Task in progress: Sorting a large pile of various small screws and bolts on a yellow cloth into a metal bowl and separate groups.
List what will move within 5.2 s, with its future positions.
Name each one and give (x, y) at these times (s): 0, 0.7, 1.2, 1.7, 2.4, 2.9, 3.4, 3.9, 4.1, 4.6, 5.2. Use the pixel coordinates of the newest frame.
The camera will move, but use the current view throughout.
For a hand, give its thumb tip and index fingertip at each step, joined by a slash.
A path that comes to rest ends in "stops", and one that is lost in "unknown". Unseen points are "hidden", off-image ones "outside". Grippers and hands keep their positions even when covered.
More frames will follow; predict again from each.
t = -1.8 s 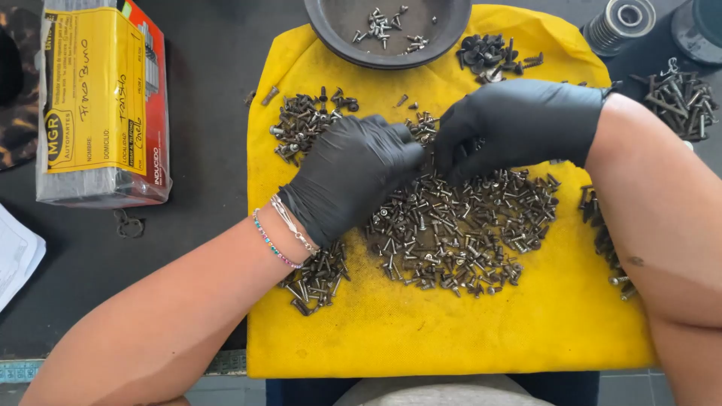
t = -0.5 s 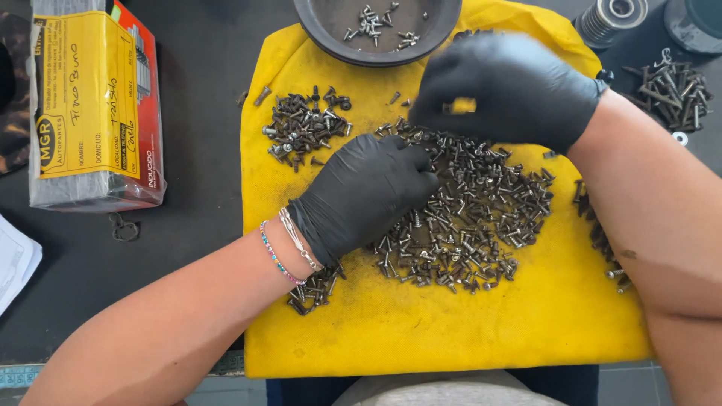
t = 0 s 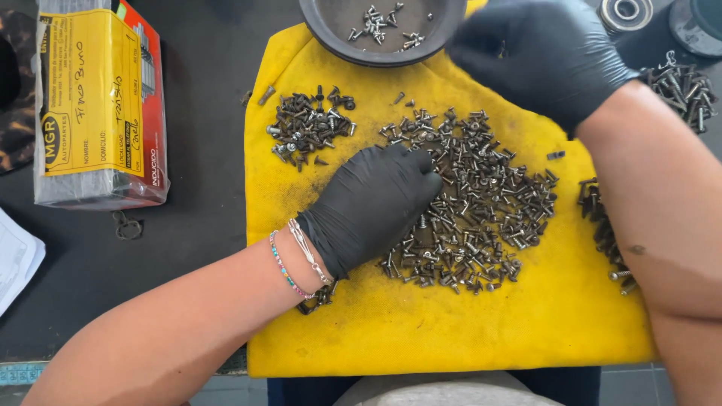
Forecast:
left hand: (407, 196)/(417, 197) (413, 144)/(420, 137) (373, 24)/(372, 21) (401, 154)/(402, 145) (402, 136)/(394, 127) (420, 100)/(405, 97) (407, 65)/(397, 58) (390, 122)/(356, 121) (313, 106)/(300, 103) (384, 120)/(385, 93) (426, 125)/(430, 103)
right hand: (453, 45)/(465, 55) (464, 141)/(460, 145) (463, 164)/(461, 161) (452, 173)/(405, 163) (444, 155)/(453, 143) (447, 150)/(426, 149) (432, 144)/(427, 138) (434, 97)/(421, 92) (416, 125)/(415, 118) (423, 106)/(415, 107) (413, 104)/(413, 90)

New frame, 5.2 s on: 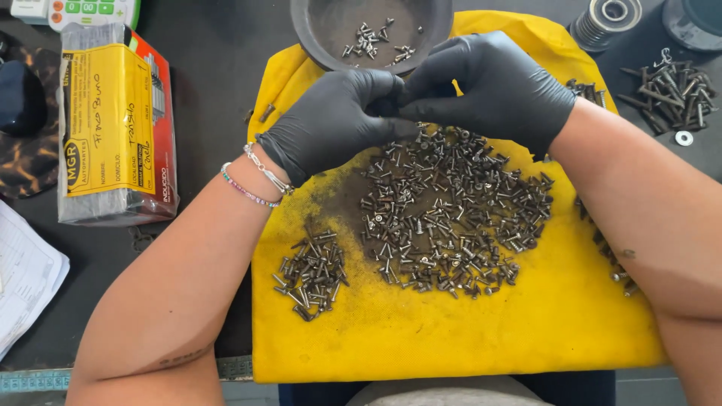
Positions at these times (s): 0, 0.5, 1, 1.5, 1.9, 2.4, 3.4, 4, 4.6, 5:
small silver screw: (398, 104) (405, 92) (403, 68) (356, 25) hidden hidden hidden hidden hidden hidden
small dark screw: hidden hidden hidden hidden (462, 129) (432, 101) hidden hidden hidden hidden
left hand: (417, 136)/(420, 114) (403, 100)/(412, 113) (401, 66)/(400, 83) (363, 48)/(356, 21) (370, 67)/(376, 36) (433, 113)/(438, 115) (402, 128)/(412, 106) (423, 185)/(430, 147) (410, 173)/(430, 140) (413, 173)/(426, 143)
right hand: (405, 116)/(404, 103) (413, 101)/(400, 76) (418, 90)/(399, 59) (474, 145)/(458, 133) (473, 124)/(462, 126) (439, 104)/(429, 92) (453, 129)/(446, 121) (467, 166)/(448, 141) (454, 180)/(433, 178) (448, 176)/(439, 183)

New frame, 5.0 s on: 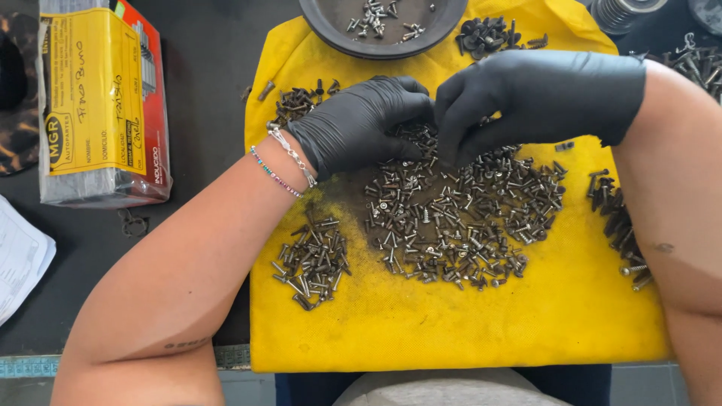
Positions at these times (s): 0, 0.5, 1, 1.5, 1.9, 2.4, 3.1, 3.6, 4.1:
left hand: (421, 159)/(436, 127) (418, 159)/(441, 129) (424, 152)/(432, 133) (405, 168)/(428, 136) (419, 143)/(425, 137) (402, 146)/(421, 140) (403, 179)/(406, 170) (404, 165)/(410, 162) (372, 35)/(373, 32)
right hand: (459, 163)/(449, 170) (445, 27)/(442, 19) (465, 26)/(468, 28) (465, 158)/(443, 126) (446, 155)/(442, 130) (446, 175)/(441, 130) (456, 165)/(445, 133) stops

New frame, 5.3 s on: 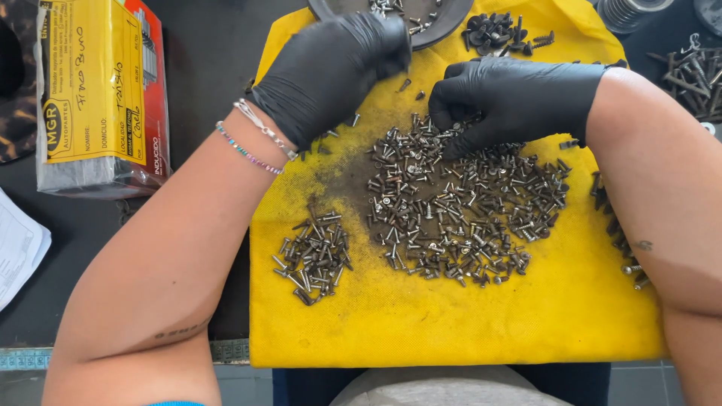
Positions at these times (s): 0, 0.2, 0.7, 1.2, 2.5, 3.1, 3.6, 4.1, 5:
left hand: (394, 73)/(394, 69) (403, 76)/(402, 71) (325, 176)/(341, 188) (336, 191)/(334, 195) (403, 215)/(396, 226) (400, 214)/(400, 227) (399, 211)/(400, 227) (374, 210)/(376, 230) (423, 230)/(423, 236)
right hand: (457, 153)/(444, 125) (455, 155)/(443, 126) (459, 153)/(446, 126) (453, 156)/(447, 126) (459, 154)/(446, 124) (463, 179)/(451, 163) (431, 246)/(431, 232) (428, 265)/(427, 248) (433, 248)/(440, 232)

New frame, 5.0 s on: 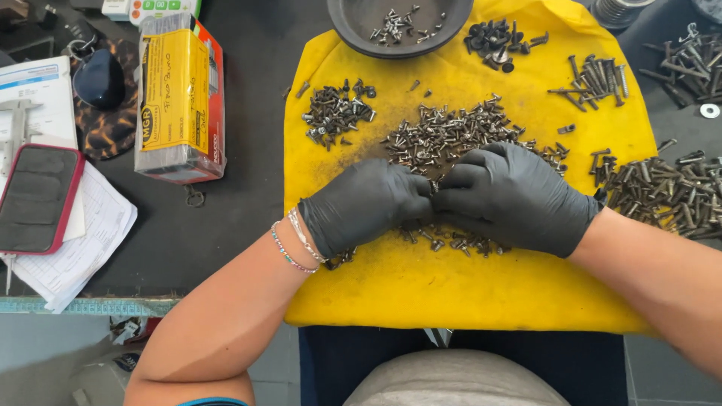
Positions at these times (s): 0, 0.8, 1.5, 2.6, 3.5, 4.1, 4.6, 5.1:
large pile of small screws: (457, 147) (457, 147) (457, 147) (457, 147) (457, 147) (457, 147) (457, 147) (468, 158)
left hand: (430, 206)/(431, 213) (364, 231)/(364, 217) (415, 229)/(420, 223) (338, 199)/(347, 201) (333, 207)/(343, 205) (336, 196)/(346, 200) (394, 207)/(403, 203) (401, 204)/(423, 183)
right hand: (439, 221)/(445, 208) (441, 219)/(447, 211) (434, 210)/(446, 203) (428, 205)/(435, 197) (428, 207)/(423, 183) (435, 231)/(422, 234) (449, 201)/(452, 182) (477, 274)/(482, 261)

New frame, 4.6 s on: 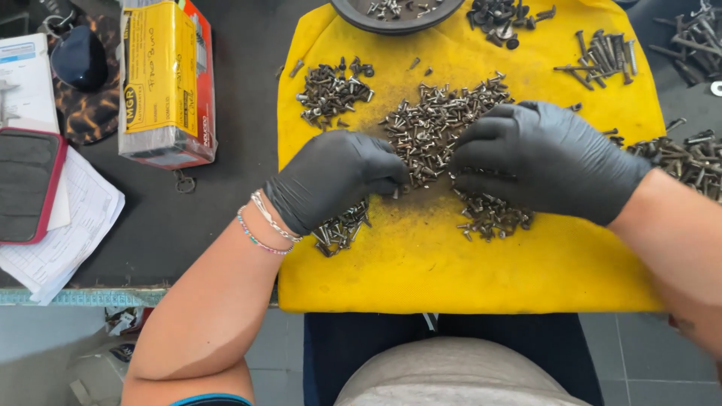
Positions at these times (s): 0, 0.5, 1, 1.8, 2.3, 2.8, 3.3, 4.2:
large pile of small screws: (457, 135) (471, 138) (466, 128) (472, 132) (479, 130) stops
left hand: (394, 190)/(403, 185) (402, 186)/(425, 164) (426, 192)/(440, 170) (426, 181)/(440, 158) (424, 184)/(436, 153) (423, 186)/(436, 155) (412, 179)/(426, 152) (413, 188)/(429, 160)
right hand: (452, 183)/(454, 164) (479, 258)/(485, 245) (467, 199)/(454, 194) (507, 201)/(478, 187) (571, 178)/(568, 176) (557, 151)/(531, 144) unknown

